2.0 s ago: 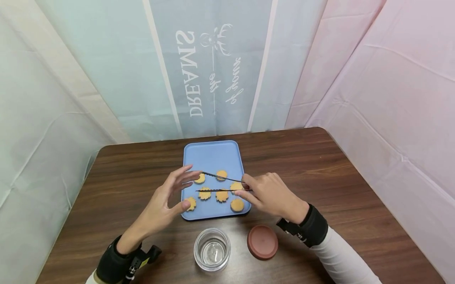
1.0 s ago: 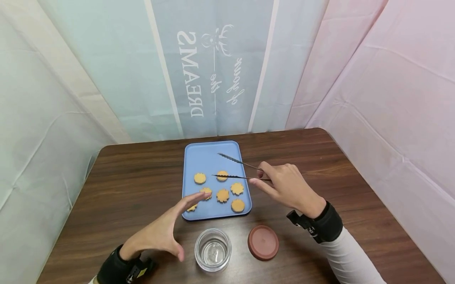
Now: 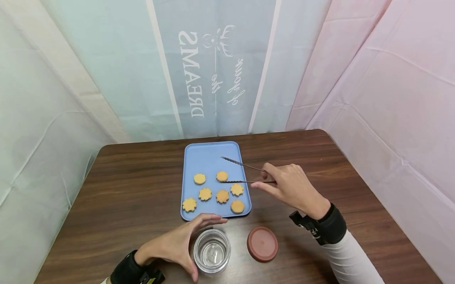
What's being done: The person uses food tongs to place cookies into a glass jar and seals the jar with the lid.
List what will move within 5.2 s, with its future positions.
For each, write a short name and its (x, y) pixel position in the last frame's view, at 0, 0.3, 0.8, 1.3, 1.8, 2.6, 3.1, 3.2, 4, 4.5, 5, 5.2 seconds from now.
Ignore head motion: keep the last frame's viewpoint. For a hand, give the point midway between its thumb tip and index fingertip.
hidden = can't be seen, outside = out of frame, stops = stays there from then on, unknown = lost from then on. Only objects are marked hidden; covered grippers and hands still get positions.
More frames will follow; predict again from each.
metal food tongs: (249, 174) (248, 175) (249, 175) (248, 175) (251, 175) (257, 185) (257, 191) (257, 192) (258, 198) stops
left hand: (212, 248) (214, 255) (215, 258) (218, 258) (216, 253) unknown
right hand: (265, 185) (264, 185) (264, 184) (262, 184) (265, 185) (273, 193) (273, 197) (273, 198) (273, 202) (272, 203) stops

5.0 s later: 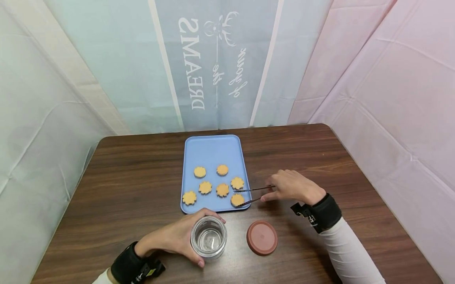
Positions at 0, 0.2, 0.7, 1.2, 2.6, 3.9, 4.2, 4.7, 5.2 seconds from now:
metal food tongs: (258, 194) (258, 194) (258, 194) (257, 193) (256, 194) (244, 212) (243, 214) (243, 213) (244, 209)
round golden cookie: (237, 200) (237, 200) (237, 199) (236, 198) (232, 198) (215, 222) (213, 226) (207, 231) (209, 237)
right hand: (272, 199) (271, 199) (272, 199) (272, 198) (275, 200) (261, 217) (257, 219) stops

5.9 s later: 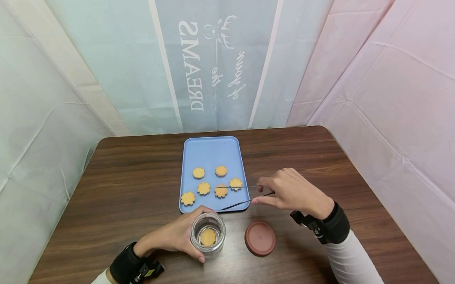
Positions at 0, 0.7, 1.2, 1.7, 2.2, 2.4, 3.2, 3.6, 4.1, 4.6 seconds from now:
metal food tongs: (248, 194) (253, 186) (255, 183) stops
right hand: (261, 200) (267, 193) (268, 190) (270, 188) stops

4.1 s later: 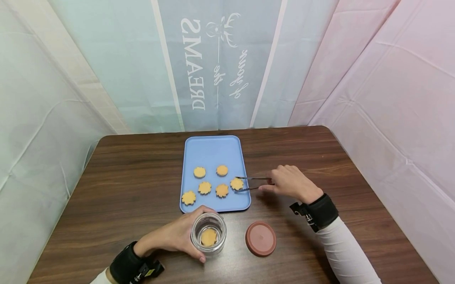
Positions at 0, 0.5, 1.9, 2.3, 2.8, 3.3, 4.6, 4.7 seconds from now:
metal food tongs: (257, 183) (258, 183) (259, 179) (259, 179) (258, 179) (255, 185) (243, 214) (243, 215)
yellow flower-shaped cookie: (237, 184) (237, 183) (238, 178) (237, 178) (235, 179) (230, 184) (212, 220) (212, 223)
right hand: (272, 191) (274, 190) (275, 187) (275, 187) (273, 187) (271, 192) (260, 220) (259, 221)

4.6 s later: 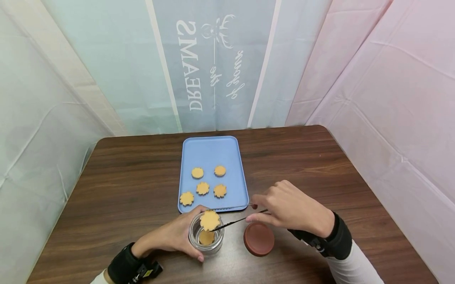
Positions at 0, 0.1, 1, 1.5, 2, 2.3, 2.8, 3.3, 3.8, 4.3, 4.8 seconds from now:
metal food tongs: (240, 213) (240, 214) (240, 213) (242, 203) (245, 195) (246, 192) (248, 187) (249, 184) (249, 183) (248, 184) (246, 187)
yellow flower-shaped cookie: (210, 220) (210, 223) (213, 234) stops
right hand: (256, 219) (255, 220) (255, 219) (260, 209) (258, 201) (259, 198) (260, 193) (260, 190) (260, 189) (259, 190) (257, 194)

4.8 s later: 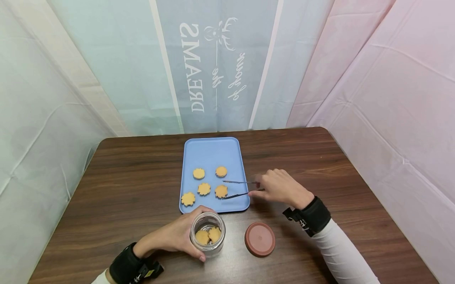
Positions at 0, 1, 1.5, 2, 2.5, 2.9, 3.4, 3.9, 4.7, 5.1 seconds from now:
metal food tongs: (247, 188) (245, 190) (245, 190) (246, 188) (247, 186) (247, 185) (247, 185) (246, 187) (243, 198) (241, 206)
orange flower-shaped cookie: (221, 192) (221, 192) (221, 192) (221, 188) (222, 185) (222, 184) (221, 184) (219, 186) (213, 201) (211, 210)
right hand: (258, 195) (257, 197) (256, 197) (257, 195) (259, 193) (260, 192) (260, 193) (260, 194) (262, 205) (262, 212)

